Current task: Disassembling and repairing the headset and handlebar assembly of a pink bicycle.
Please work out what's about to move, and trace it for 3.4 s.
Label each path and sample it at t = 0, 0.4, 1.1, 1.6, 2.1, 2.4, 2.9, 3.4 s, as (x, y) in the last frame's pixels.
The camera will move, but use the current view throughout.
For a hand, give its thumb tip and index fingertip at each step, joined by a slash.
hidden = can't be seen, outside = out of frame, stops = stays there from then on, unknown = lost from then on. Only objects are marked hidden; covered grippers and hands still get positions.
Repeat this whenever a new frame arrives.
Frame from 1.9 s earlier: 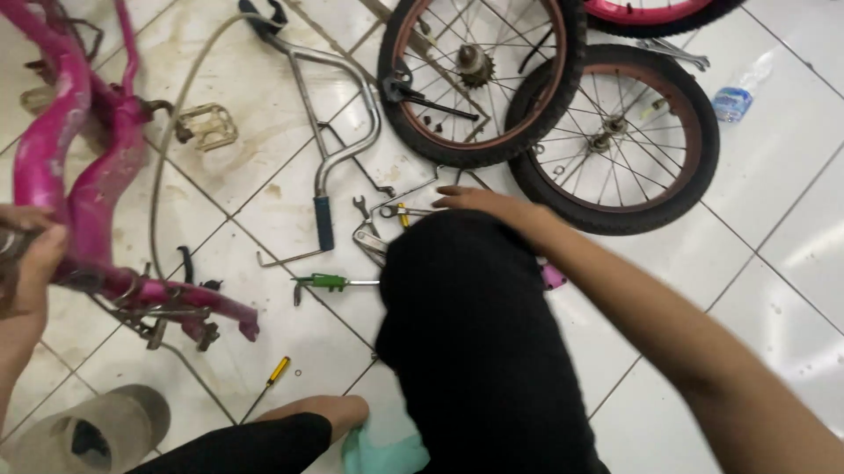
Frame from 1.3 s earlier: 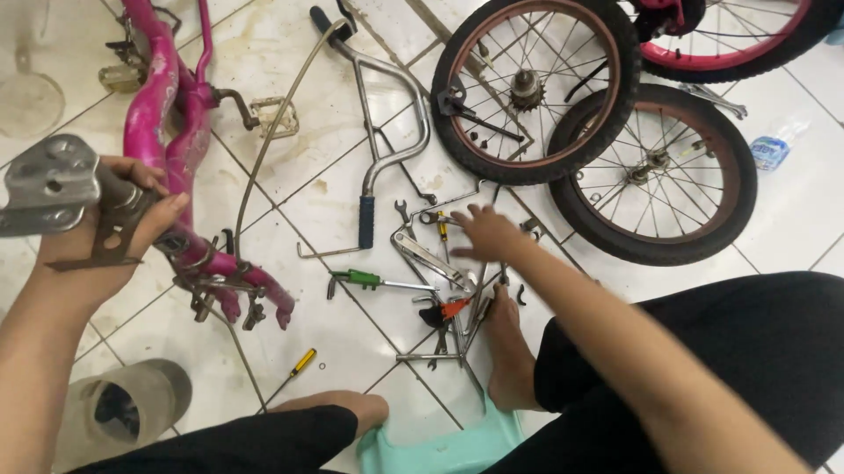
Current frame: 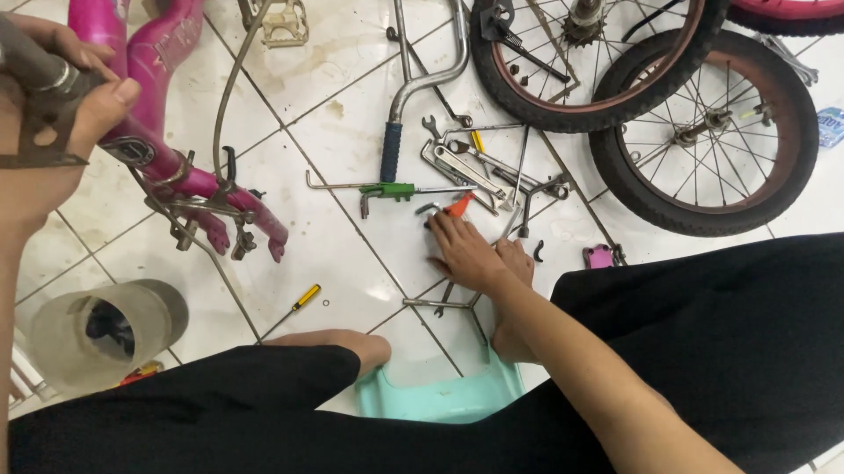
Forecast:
pink bicycle frame: (142, 86) (137, 83) (130, 69) (129, 60) (127, 53) (125, 51) (134, 58) (129, 64)
orange and black hex key set: (451, 211) (420, 270) (419, 227) (420, 208) (424, 220) (421, 221) (424, 226) (432, 232)
Y-shaped socket wrench: (470, 305) (465, 307) (455, 272) (459, 254) (459, 263) stops
green hex key holder: (392, 191) (392, 191) (392, 191) (388, 191) (392, 199) (393, 201) (398, 212) (441, 191)
small dark spanner: (444, 299) (445, 311) (426, 268) (421, 246) (419, 257) stops
left hand: (129, 80)/(83, 54) (124, 79)/(80, 54) (126, 82)/(74, 58) (126, 86)/(77, 58) (120, 82)/(73, 51) (120, 81)/(64, 41) (131, 81)/(80, 56) (123, 91)/(95, 89)
right hand: (426, 260)/(429, 218) (446, 328)/(420, 285) (439, 268)/(431, 247) (431, 248)/(434, 183) (433, 260)/(430, 187) (429, 264)/(429, 199) (435, 259)/(435, 215) (441, 220)/(475, 207)

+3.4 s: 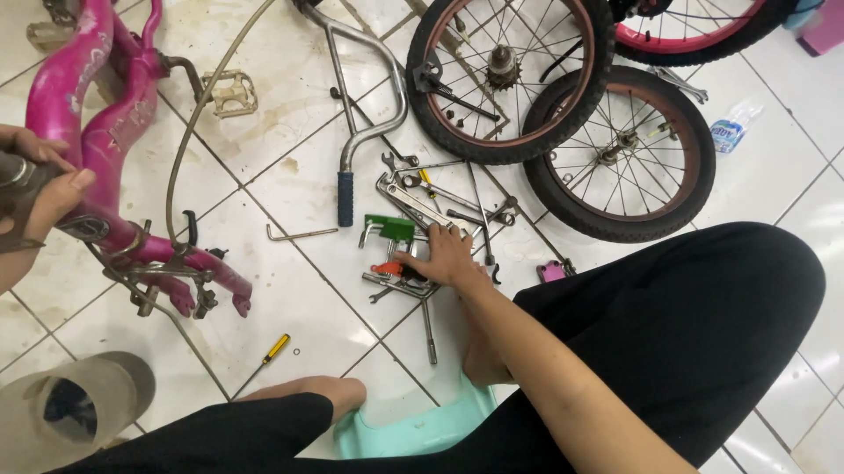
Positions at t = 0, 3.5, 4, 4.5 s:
pink bicycle frame: (90, 145) hidden hidden (97, 129)
green hex key holder: (392, 228) (491, 184) (487, 187) (485, 193)
silver adjustable wrench: (419, 207) (509, 198) (489, 213) (487, 218)
silver ratcheting combination wrench: (443, 194) (443, 194) (422, 190) (425, 197)
right hand: (395, 255)/(428, 239) (452, 218)/(473, 198) (436, 215)/(441, 193) (425, 221)/(427, 206)

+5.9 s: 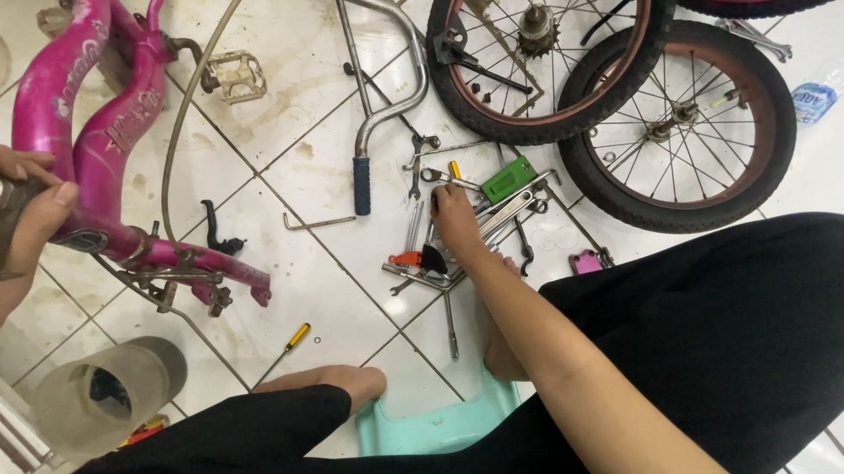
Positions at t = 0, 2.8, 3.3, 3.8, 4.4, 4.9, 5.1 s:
pink bicycle frame: (90, 151) hidden hidden (105, 127) (104, 145) (46, 122) (30, 117)
long dark offset ring wrench: (390, 105) (390, 105) (390, 105) (397, 127) (391, 145) (405, 177) (405, 173)
right hand: (435, 203)/(434, 198) (674, 246)/(681, 236) (437, 175)/(447, 128) (428, 189)/(430, 163) (415, 170)/(413, 154) (457, 173)/(424, 169) (443, 180)/(424, 166)

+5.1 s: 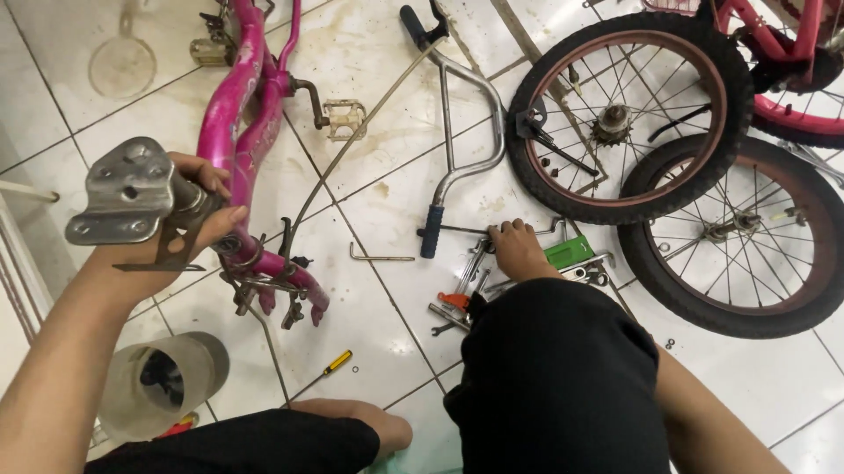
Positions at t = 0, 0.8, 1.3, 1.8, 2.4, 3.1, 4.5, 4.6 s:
pink bicycle frame: (240, 151) (241, 163) (244, 158) (227, 176) (194, 149) (186, 122) (187, 127) (193, 123)
long L-shaped hex key: (381, 258) (381, 258) (381, 258) (381, 258) (391, 290) hidden (425, 295) (425, 295)
black brake lever: (291, 250) (291, 250) (291, 250) (291, 250) (293, 247) (296, 244) (373, 264) (375, 214)
long dark offset ring wrench: (468, 230) (463, 231) (464, 219) (482, 244) (458, 220) stops
steel open-end wrench: hidden hidden hidden (469, 257) (433, 246) (433, 246) (433, 246) hidden
left hand: (237, 213)/(217, 181) (238, 225)/(221, 191) (242, 220)/(219, 190) (233, 225)/(207, 196) (223, 224)/(207, 197) (222, 224)/(200, 191) (221, 219)/(207, 187) (225, 220)/(208, 185)
right hand: (507, 244)/(490, 228) (467, 249)/(460, 222) (492, 230)/(480, 216) (493, 251)/(486, 236) (402, 289)/(395, 280) (320, 285)/(289, 274) (378, 279)/(379, 265) (381, 227)/(375, 198)

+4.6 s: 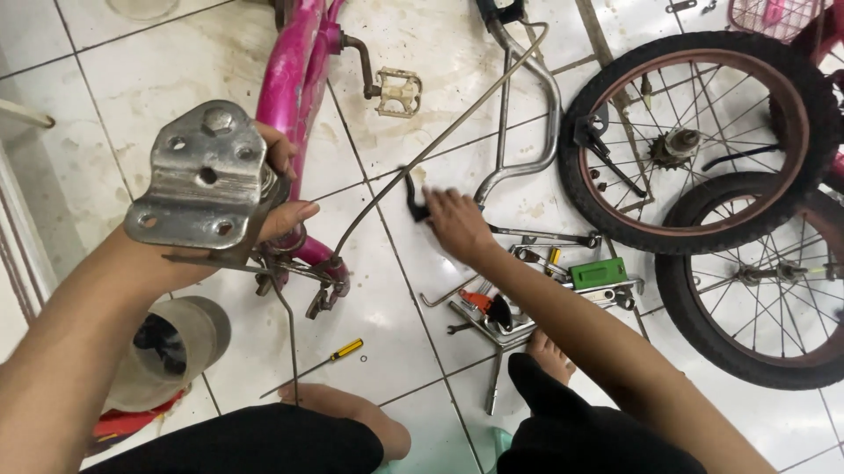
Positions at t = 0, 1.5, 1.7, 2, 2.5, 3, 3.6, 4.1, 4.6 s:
pink bicycle frame: (290, 92) hidden (309, 129) (320, 135) (235, 102) (303, 142) (329, 234) hidden hidden
orange and black hex key set: (485, 305) (485, 305) (485, 305) (485, 305) (487, 312) (489, 319) (528, 343) (558, 362) (558, 362)
Y-shaped socket wrench: (500, 348) (500, 348) (500, 348) (500, 348) (514, 356) (530, 365) (597, 414) (610, 423) (626, 421)
long L-shaped hex key: (448, 294) (448, 294) (448, 294) (448, 294) (448, 294) (470, 308) (508, 328) (539, 344) (539, 344)
black brake lever: (415, 201) (455, 80) stops
long dark offset ring wrench: (541, 236) (576, 259) (582, 258) (563, 252) stops
small yellow screwdriver: (554, 257) (587, 278) (586, 282) (573, 275) stops
small dark spanner: (460, 328) (460, 328) (460, 328) (460, 328) (460, 328) (499, 359) (557, 407) (570, 407) (570, 407)
right hand: (427, 220)/(424, 187) (530, 321)/(553, 271) (538, 306)/(555, 266) (528, 302)/(550, 269) (466, 336)/(480, 287) (492, 328)/(495, 292) (545, 362)/(549, 347) (631, 418)/(656, 434) (645, 409)/(641, 411)

